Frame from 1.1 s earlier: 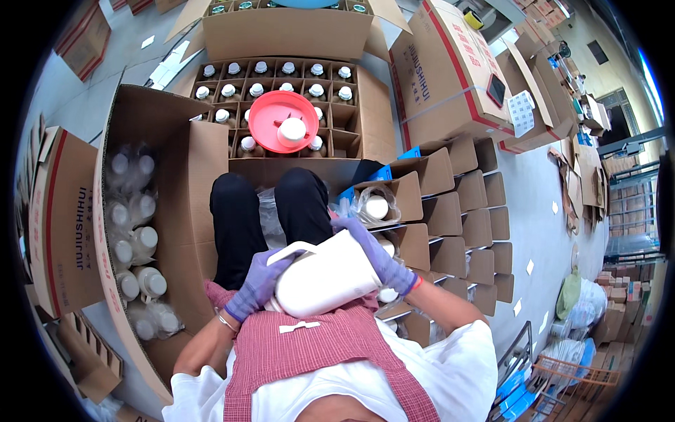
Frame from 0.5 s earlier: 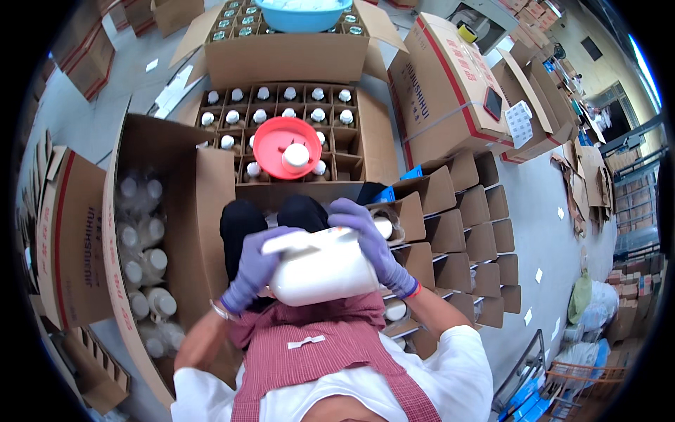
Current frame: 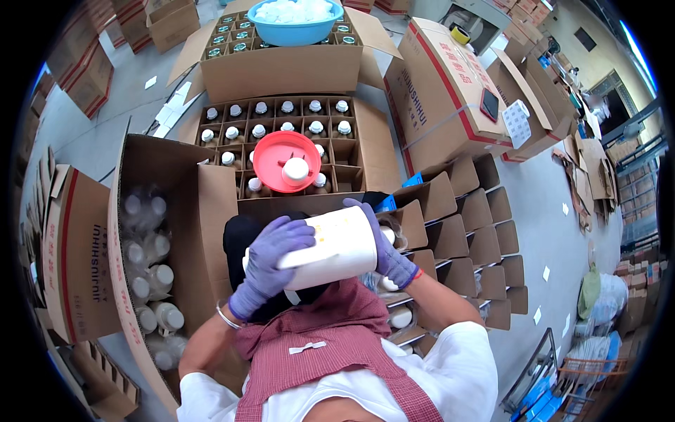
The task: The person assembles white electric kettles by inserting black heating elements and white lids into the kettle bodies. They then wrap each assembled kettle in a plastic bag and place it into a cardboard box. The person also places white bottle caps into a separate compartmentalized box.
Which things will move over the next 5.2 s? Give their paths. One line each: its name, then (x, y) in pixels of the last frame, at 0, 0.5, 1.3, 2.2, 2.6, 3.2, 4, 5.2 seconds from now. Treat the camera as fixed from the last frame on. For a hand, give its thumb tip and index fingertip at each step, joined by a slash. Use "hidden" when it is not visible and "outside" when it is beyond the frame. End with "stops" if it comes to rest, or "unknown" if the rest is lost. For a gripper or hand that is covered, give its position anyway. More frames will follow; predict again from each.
white kettle body with handle: (325, 248) (307, 232) (239, 140) (236, 137) (222, 238) (241, 269) (292, 271) (292, 271)
red-handled pliers: (283, 164) (283, 164) hidden hidden (282, 159) (272, 249) (299, 155) (293, 166)
left hand: (294, 251)/(306, 236) (267, 235)/(281, 215) (228, 162)/(242, 154) (180, 144)/(193, 139) (186, 218)/(201, 224) (223, 248)/(231, 248) (179, 253)/(181, 246) (240, 207)/(230, 169)
right hand: (344, 227)/(344, 200) (337, 195)/(330, 174) (289, 188)/(299, 154) (299, 170)/(305, 161) (283, 158)/(280, 157) (283, 246)/(270, 245) (298, 161)/(301, 159) (294, 106)/(286, 107)

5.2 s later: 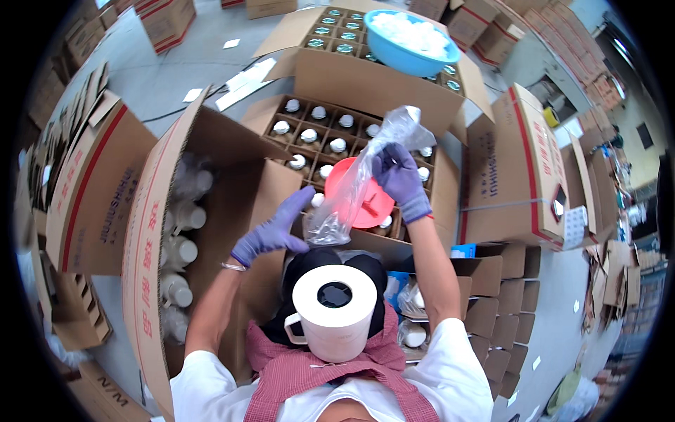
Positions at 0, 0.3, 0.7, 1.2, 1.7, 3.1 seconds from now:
white kettle body with handle: (334, 313) (334, 313) (334, 313) (334, 313) (342, 308) (499, 379)
clear plastic bag: (361, 177) (391, 184) (391, 225) (359, 249) (351, 272) (500, 375)
left hand: (313, 236)/(311, 187) (365, 195)/(368, 189) (367, 207)/(366, 189) (308, 255)/(316, 245) (303, 304)/(306, 279) (301, 247)/(303, 227)
right hand: (400, 147)/(392, 146) (412, 141)/(397, 137) (386, 219)/(390, 210) (399, 262)/(405, 257) (364, 371)/(368, 358) (501, 384)/(502, 383)

